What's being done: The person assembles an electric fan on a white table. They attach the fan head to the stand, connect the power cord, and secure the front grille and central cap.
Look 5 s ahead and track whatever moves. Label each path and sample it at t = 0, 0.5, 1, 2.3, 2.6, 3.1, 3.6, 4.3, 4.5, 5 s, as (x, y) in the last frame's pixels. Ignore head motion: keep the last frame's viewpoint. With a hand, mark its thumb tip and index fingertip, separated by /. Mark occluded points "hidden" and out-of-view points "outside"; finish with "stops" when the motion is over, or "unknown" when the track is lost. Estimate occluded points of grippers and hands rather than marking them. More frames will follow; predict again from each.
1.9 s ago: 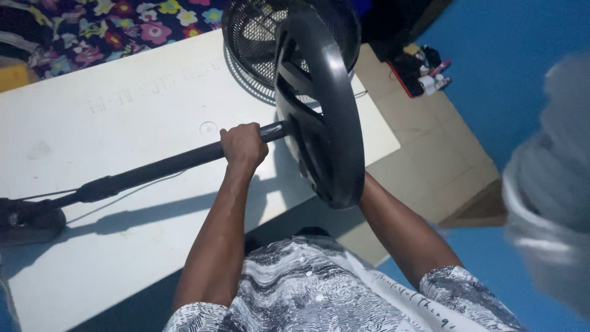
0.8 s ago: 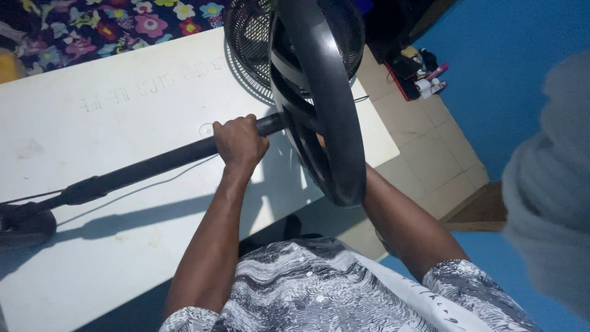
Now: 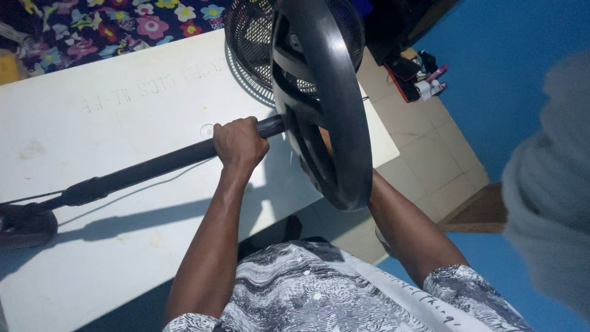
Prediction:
black fan stand with round base and motor: (203, 149) (205, 148) (202, 140) (210, 151) (214, 156) (221, 160) stops
left hand: (252, 141)/(255, 136) (254, 136)/(255, 131) (250, 133)/(254, 128) (270, 137)/(268, 135) (274, 148)/(269, 130) (270, 122)/(269, 93) (301, 108)/(307, 75) (329, 106)/(327, 73) (319, 111)/(315, 80) (299, 102)/(295, 68)

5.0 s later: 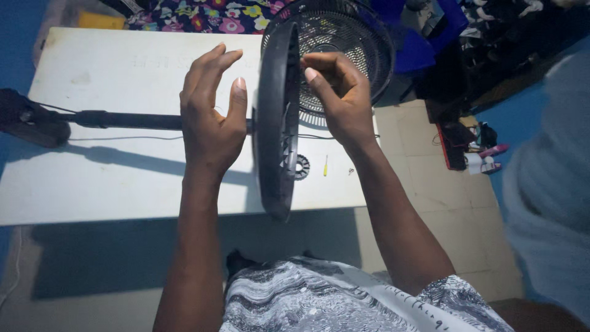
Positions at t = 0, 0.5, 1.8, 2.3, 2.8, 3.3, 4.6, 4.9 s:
black fan stand with round base and motor: (177, 123) (177, 123) (177, 123) (177, 123) (248, 141) (240, 130) stops
left hand: (239, 83)/(239, 53) (251, 85)/(252, 56) (294, 101)/(307, 84) (301, 137)/(308, 115) (304, 156)/(312, 128) (312, 130)/(315, 99) (298, 42)/outside (296, 45)/outside
right hand: (309, 73)/(305, 60) (315, 74)/(317, 55) (331, 106)/(352, 87) (344, 115)/(375, 90) (349, 113)/(378, 91) (364, 107)/(390, 90) (376, 79)/(378, 71) (375, 59)/(378, 51)

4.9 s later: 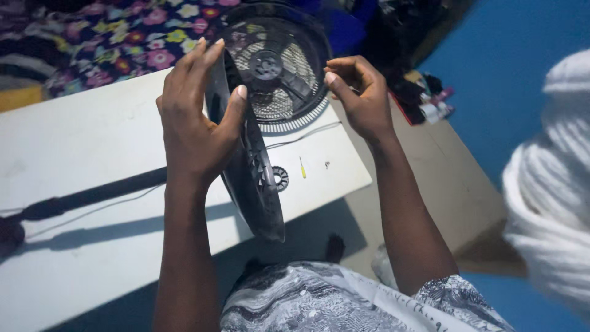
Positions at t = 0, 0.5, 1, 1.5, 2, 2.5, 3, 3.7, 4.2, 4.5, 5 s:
round black fan grille with blades: (265, 66) (265, 66) (265, 66) (265, 66) (265, 66) (265, 66) (265, 66) (257, 40) (221, 46) (186, 56) (121, 83)
left hand: (240, 96)/(217, 47) (236, 101)/(208, 55) (229, 101)/(202, 60) (213, 117)/(190, 80) (186, 107)/(167, 71) (211, 106)/(202, 79) (201, 106)/(195, 82) (226, 97)/(223, 74) (195, 100)/(187, 80) (156, 106)/(145, 85) (93, 123)/(76, 103)
right hand: (329, 78)/(329, 67) (316, 74)/(314, 63) (309, 75)/(308, 65) (287, 84)/(283, 70) (252, 98)/(255, 72) (225, 93)/(237, 86) (264, 103)/(268, 113) (284, 120)/(280, 119) (260, 127)/(253, 126) (229, 135)/(226, 132) (188, 150)/(183, 149)

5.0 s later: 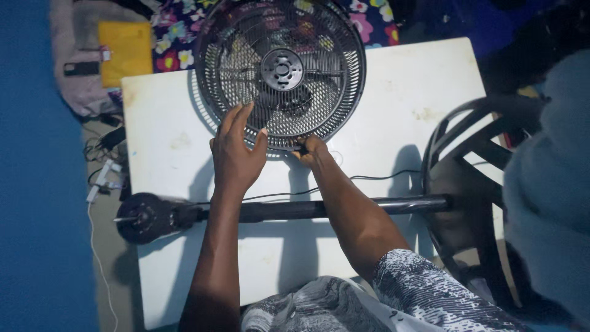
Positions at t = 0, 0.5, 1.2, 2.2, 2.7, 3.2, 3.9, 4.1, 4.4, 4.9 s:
black fan stand with round base and motor: (318, 209) (318, 209) (318, 209) (318, 209) (318, 209) (318, 209) (321, 195) (320, 187) (321, 171) (311, 163)
round black fan grille with blades: (281, 71) (191, 95) (176, 92) (183, 150) stops
left hand: (264, 133)/(248, 104) (192, 158)/(169, 131) (184, 156)/(163, 129) (242, 135)/(212, 87) (327, 150)/(314, 103) (340, 167)/(323, 140) (260, 169)/(260, 173) (262, 167)/(258, 172) (263, 150)/(260, 155) (259, 148)/(259, 154)
right hand: (299, 137)/(293, 135) (256, 146)/(248, 145) (253, 135)/(252, 139) (293, 85)/(302, 76) (462, 137)/(461, 122) (550, 159)/outside (501, 176)/(503, 139) (507, 169)/(510, 133) (536, 151)/(546, 106) (512, 135)/(516, 94)

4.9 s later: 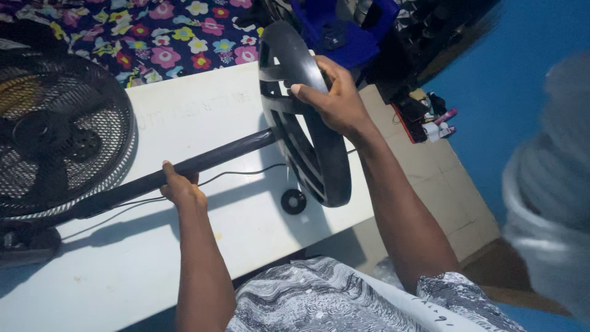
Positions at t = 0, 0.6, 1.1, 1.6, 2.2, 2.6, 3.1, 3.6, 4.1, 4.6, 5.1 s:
black fan stand with round base and motor: (203, 161) (195, 168) (183, 166) (191, 175) (193, 169) (193, 169) (193, 169) (203, 175) (202, 170) (204, 173) (174, 216)
left hand: (164, 163)/(170, 174) (171, 169)/(165, 181) (193, 162)/(185, 155) (241, 173)/(227, 148) (235, 163)/(225, 140) (234, 162)/(226, 141) (243, 151)/(238, 135) (257, 167)/(250, 147) (248, 163)/(249, 160) (256, 167)/(250, 157) (255, 163)/(246, 143)
right hand: (295, 90)/(295, 67) (277, 96)/(280, 77) (264, 91)/(267, 79) (296, 102)/(312, 74) (323, 132)/(330, 107) (320, 139)/(327, 119) (353, 115)/(356, 101) (304, 113)/(322, 92) (293, 129)/(298, 119) (293, 127)/(297, 120) (322, 100)/(330, 91)

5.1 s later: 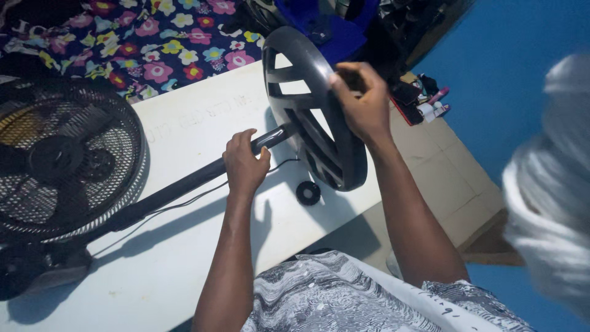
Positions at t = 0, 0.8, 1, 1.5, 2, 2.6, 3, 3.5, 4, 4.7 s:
black plastic ring nut: (308, 193) (308, 193) (308, 193) (267, 187) (285, 204) (242, 240) (241, 236) (229, 223) (233, 216) (193, 241)
left hand: (265, 150)/(254, 131) (266, 147)/(255, 127) (254, 156)/(241, 137) (225, 204)/(223, 185) (211, 225)/(208, 206) (210, 239)/(202, 223) (205, 240)/(198, 223) (206, 227)/(203, 215) (241, 206)/(231, 190) (181, 213)/(226, 189)
right hand: (330, 78)/(336, 69) (359, 119)/(362, 111) (316, 150)/(314, 150) (260, 195)/(263, 178) (287, 219)/(283, 193) (266, 217)/(265, 195) (256, 243)/(243, 215) (248, 200)/(232, 214) (259, 182)/(241, 207) (224, 232)/(219, 221)

